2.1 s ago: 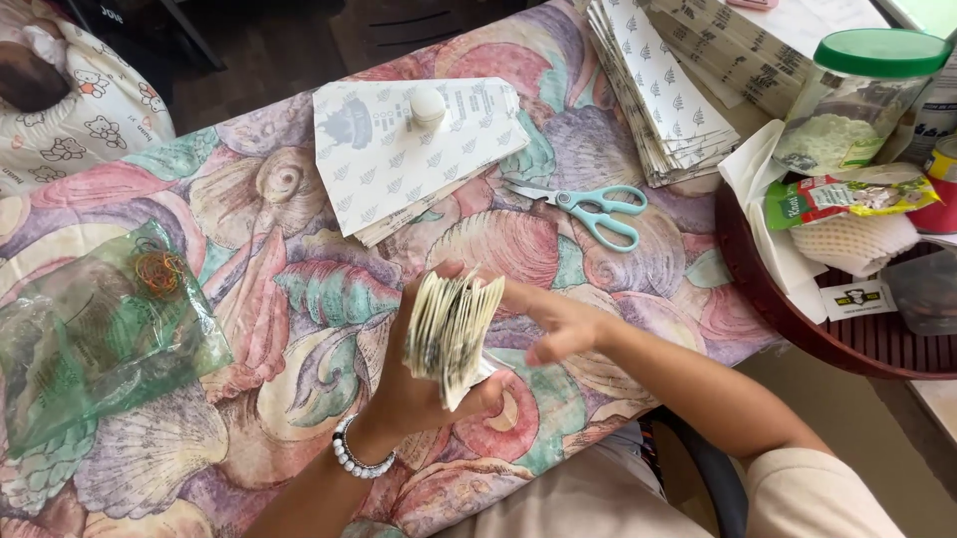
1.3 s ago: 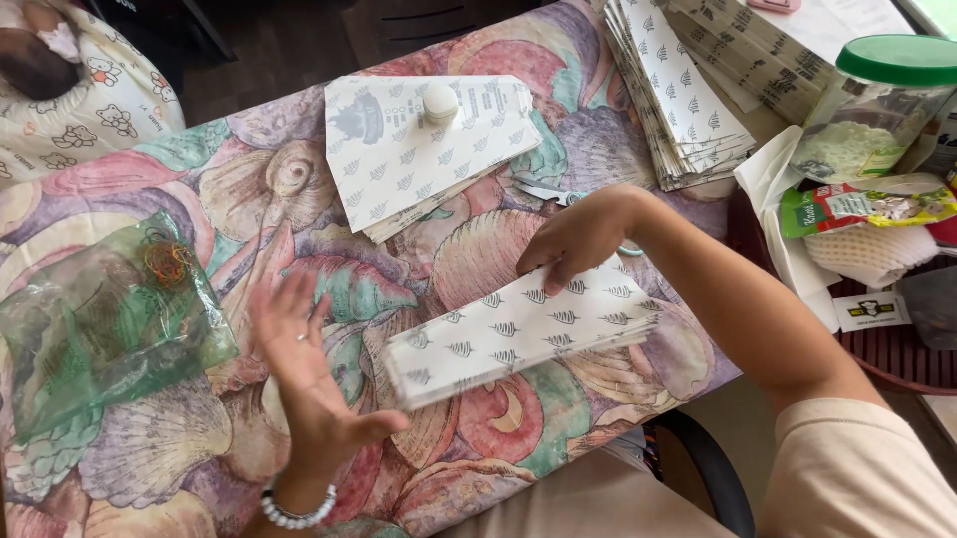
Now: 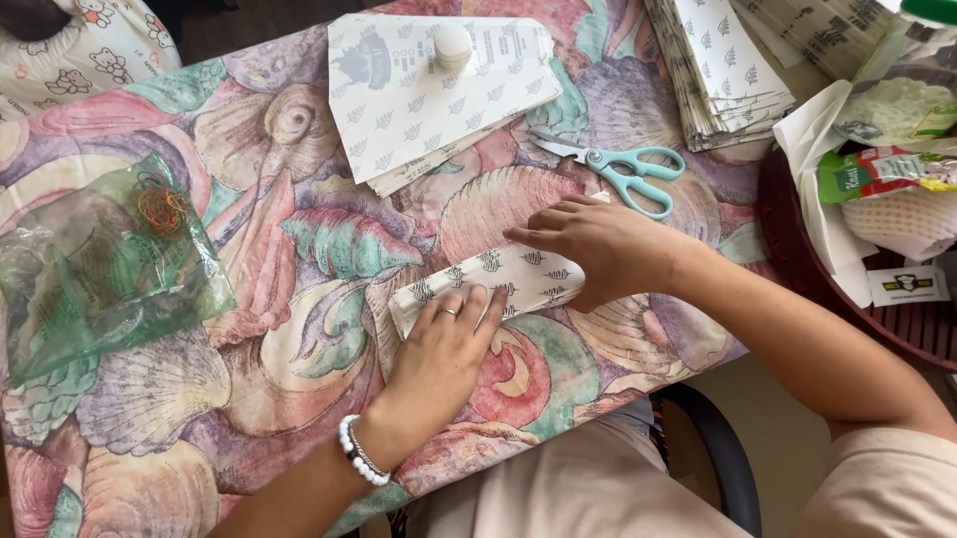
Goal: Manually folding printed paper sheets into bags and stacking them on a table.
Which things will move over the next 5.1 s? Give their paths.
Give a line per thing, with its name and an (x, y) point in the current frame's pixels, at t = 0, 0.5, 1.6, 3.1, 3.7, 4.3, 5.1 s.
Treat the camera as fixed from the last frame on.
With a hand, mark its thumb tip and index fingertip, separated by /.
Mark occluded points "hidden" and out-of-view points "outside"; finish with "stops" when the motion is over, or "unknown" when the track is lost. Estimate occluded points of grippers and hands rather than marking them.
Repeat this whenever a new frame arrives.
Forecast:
stack of folded printed paper bags: (505, 278) (511, 273) (530, 279) (531, 276) (503, 313) (498, 315) (523, 316)
stack of folded printed paper bags: (721, 67) (721, 67) (684, 36) (669, 9) (500, 263) (489, 277) (526, 291)
left hand: (474, 344)/(502, 291) (456, 355)/(510, 306) (481, 347)/(471, 269) (499, 346)/(465, 218) (489, 375)/(466, 218) (449, 327)/(470, 207) (443, 336)/(478, 230)
right hand: (580, 305)/(508, 234) (586, 300)/(561, 305) (644, 56)/(731, 4) (638, 66)/outside (530, 318)/(441, 244) (518, 333)/(480, 262) (512, 301)/(495, 275)

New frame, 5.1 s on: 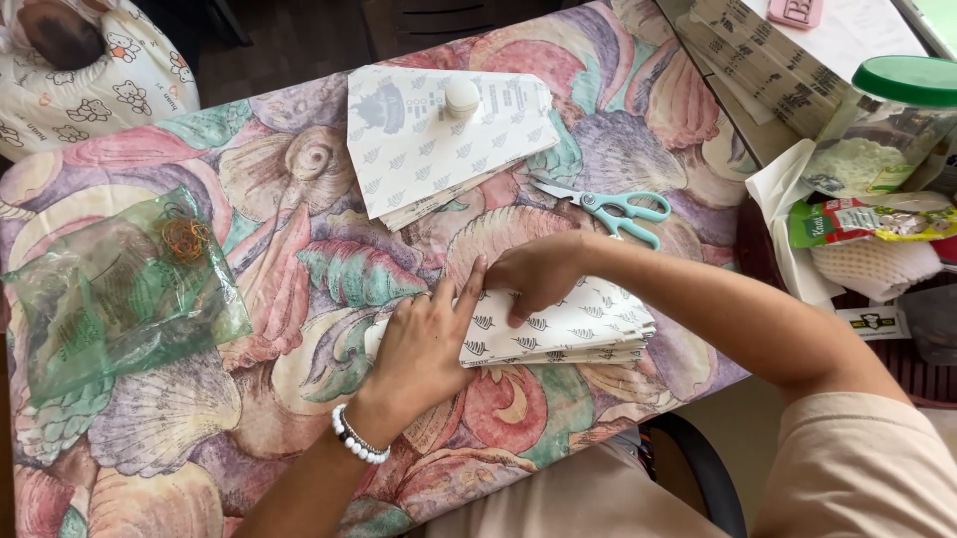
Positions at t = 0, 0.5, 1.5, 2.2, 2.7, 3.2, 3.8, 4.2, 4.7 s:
stack of folded printed paper bags: (520, 341) (518, 169) (497, 171) (508, 155) (531, 209) (513, 187) (518, 186) (521, 197) (525, 208)
left hand: (445, 358)/(480, 260) (548, 281)/(388, 140) (491, 263)/(449, 195) (555, 290)/(435, 159) (521, 294)/(431, 178) (519, 298)/(422, 193) (450, 273)/(425, 191) (455, 273)/(425, 195) (448, 269)/(441, 214)
right hand: (510, 326)/(495, 302) (522, 233)/(519, 204) (484, 254)/(472, 221) (530, 257)/(519, 235) (512, 259)/(499, 237) (516, 255)/(498, 231) (526, 294)/(503, 241) (517, 309)/(505, 276) (509, 303)/(492, 273)

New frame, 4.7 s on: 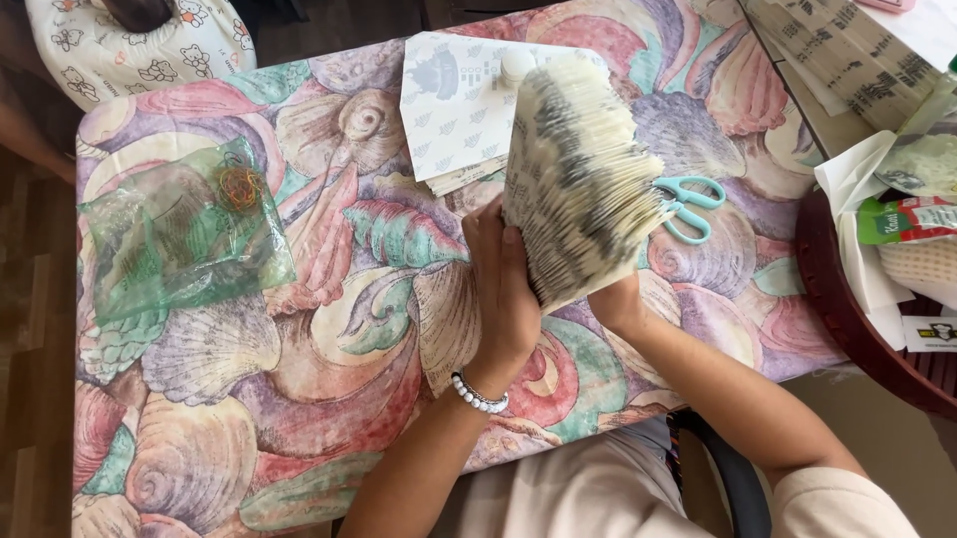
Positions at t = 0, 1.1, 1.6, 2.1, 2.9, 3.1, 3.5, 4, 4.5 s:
stack of folded printed paper bags: (580, 182) (550, 211) (560, 297) (544, 292) (541, 286) (540, 288) (553, 281) (554, 281) (538, 284)
left hand: (502, 232)/(496, 181) (522, 275)/(541, 280) (522, 374)/(519, 226) (479, 317)/(530, 233) (474, 309)/(524, 229) (489, 324)/(524, 234) (498, 330)/(528, 231) (501, 337)/(521, 235) (515, 336)/(541, 296)
right hand: (552, 281)/(537, 250) (564, 250)/(536, 230) (550, 273)/(542, 280) (602, 345)/(538, 253) (604, 322)/(534, 249) (605, 322)/(530, 249) (620, 314)/(552, 226) (624, 310)/(542, 229) (611, 321)/(555, 251)

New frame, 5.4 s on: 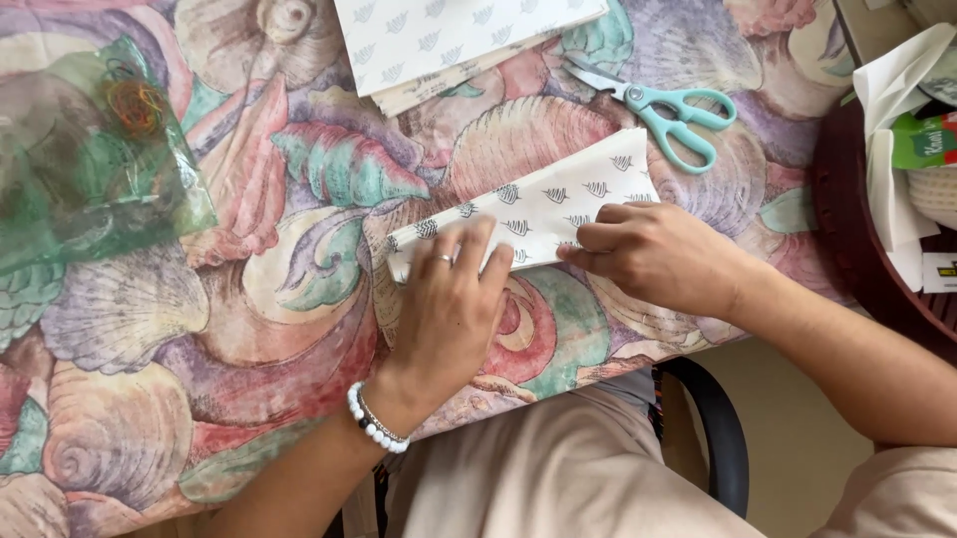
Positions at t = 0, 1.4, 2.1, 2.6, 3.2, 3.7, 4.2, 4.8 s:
stack of folded printed paper bags: (526, 212) (558, 239) (561, 60) (523, 32) (534, 36) (544, 47) outside outside
left hand: (493, 285)/(514, 226) (468, 277)/(494, 186) (566, 176)/(483, 43) (521, 192)/(486, 104) (519, 201)/(472, 104) (545, 179)/(490, 107) (642, 3)/outside (609, 145)/(580, 70)
right hand: (581, 261)/(590, 260) (539, 239)/(516, 195) (544, 181)/(534, 154) (550, 179)/(540, 143) (551, 179)/(542, 124) (555, 166)/(552, 115) (683, 41)/outside outside

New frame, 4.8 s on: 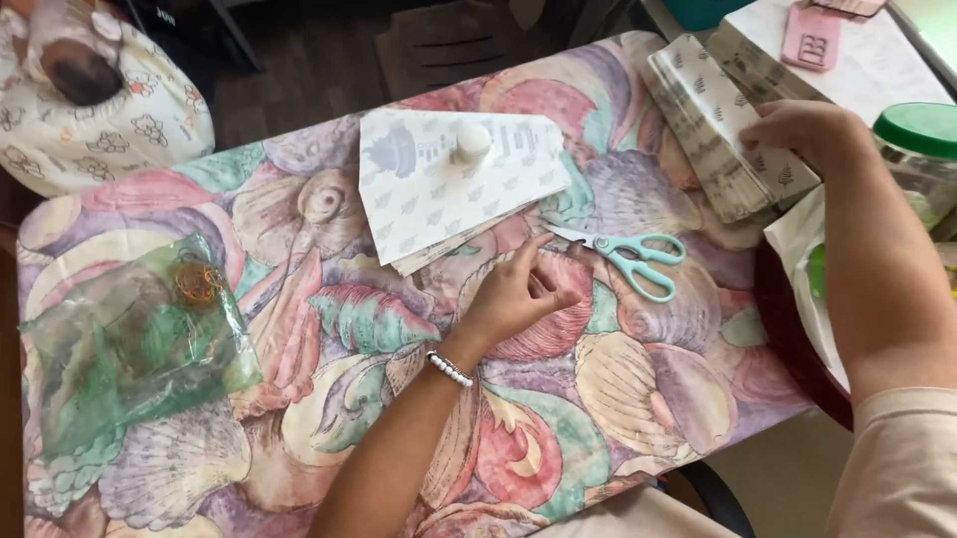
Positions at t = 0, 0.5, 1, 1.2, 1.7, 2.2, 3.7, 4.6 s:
left hand: (582, 298)/(553, 234) (576, 297)/(550, 231) (573, 302)/(552, 227) (571, 305)/(552, 228) (570, 305)/(553, 231) (561, 286)/(556, 242) (406, 248)/(406, 257) (398, 263)/(408, 252)
right hand: (752, 146)/(751, 142) (660, 133)/(736, 70) (667, 129)/(732, 78) (665, 134)/(732, 67) (668, 134)/(729, 69) unknown

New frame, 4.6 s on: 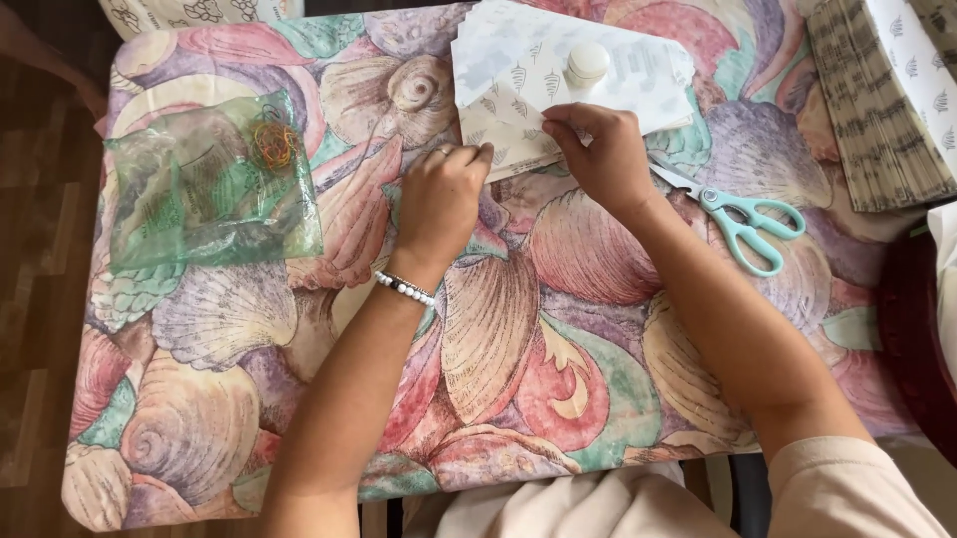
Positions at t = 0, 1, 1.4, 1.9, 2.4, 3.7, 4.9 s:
thin bunch of flat printed paper sheets: (561, 82) (560, 72) (507, 144) (431, 121) (445, 195) (490, 208) (495, 189)
left hand: (478, 171)/(490, 162) (467, 112)/(457, 113) (453, 129)/(456, 122) (345, 128)/(350, 108) (374, 183)/(375, 164) (403, 209)/(405, 197) (360, 214)/(365, 206)
right hand: (548, 124)/(541, 120) (538, 114)/(568, 34) (526, 134)/(520, 106) (573, 63)/(566, 45) (560, 188)/(580, 100) (602, 201)/(620, 150) (602, 202)/(657, 127)

